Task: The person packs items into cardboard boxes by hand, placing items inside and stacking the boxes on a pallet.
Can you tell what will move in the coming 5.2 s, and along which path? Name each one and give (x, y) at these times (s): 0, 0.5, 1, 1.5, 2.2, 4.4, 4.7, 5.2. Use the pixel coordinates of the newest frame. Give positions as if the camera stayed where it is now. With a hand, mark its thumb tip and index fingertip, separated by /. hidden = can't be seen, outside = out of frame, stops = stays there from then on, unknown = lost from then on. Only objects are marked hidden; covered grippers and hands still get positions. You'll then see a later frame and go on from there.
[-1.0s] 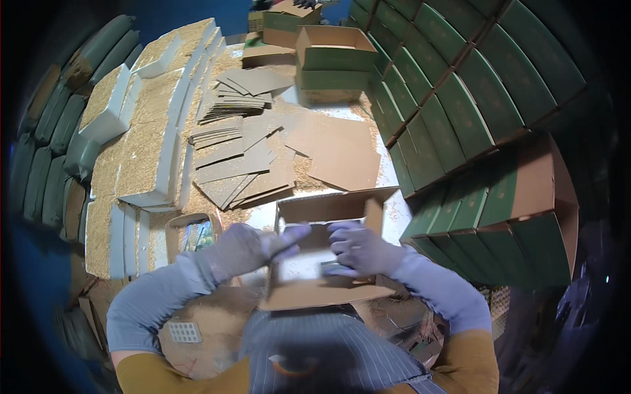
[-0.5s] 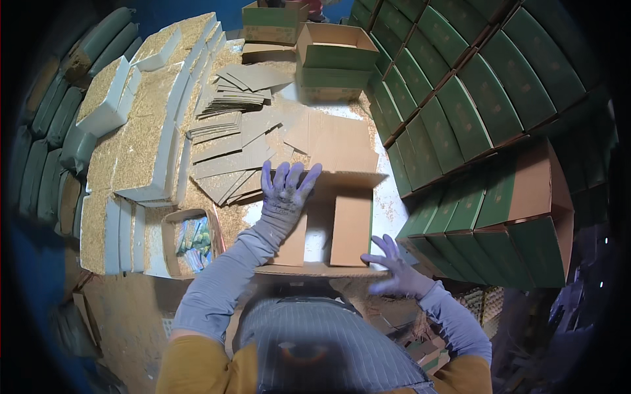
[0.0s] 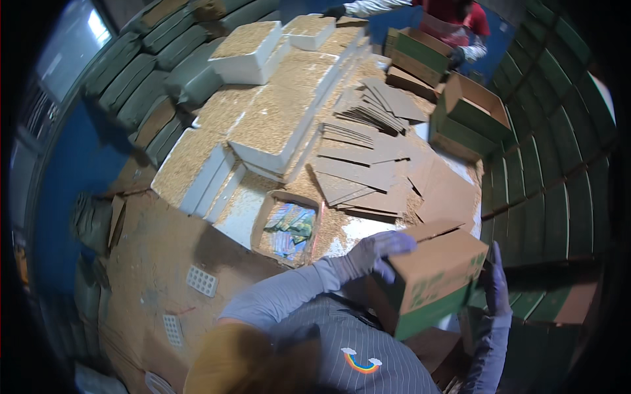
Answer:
green cardboard box: (429, 279) (395, 279) (398, 279) (395, 282) (392, 287) hidden (570, 319) (590, 279)
white foam tray filled with husks: (271, 126) (279, 124) (299, 136) (402, 276) (386, 278) hidden hidden hidden
brown cardboard sheet: (447, 197) (447, 197) (447, 197) (447, 197) (462, 210) hidden (586, 305) hidden
left hand: (392, 270)/(409, 248) (263, 141)/(243, 148) (267, 141)/(281, 138) (373, 262)/(363, 228) (317, 234)/(314, 223) (543, 296)/(562, 288) (551, 281)/(551, 276) (484, 335)/(479, 330)
right hand: (489, 261)/(485, 246) (452, 263)/(448, 263) (452, 277)/(447, 276) (451, 256)/(441, 256) (465, 238)/(470, 228) unknown

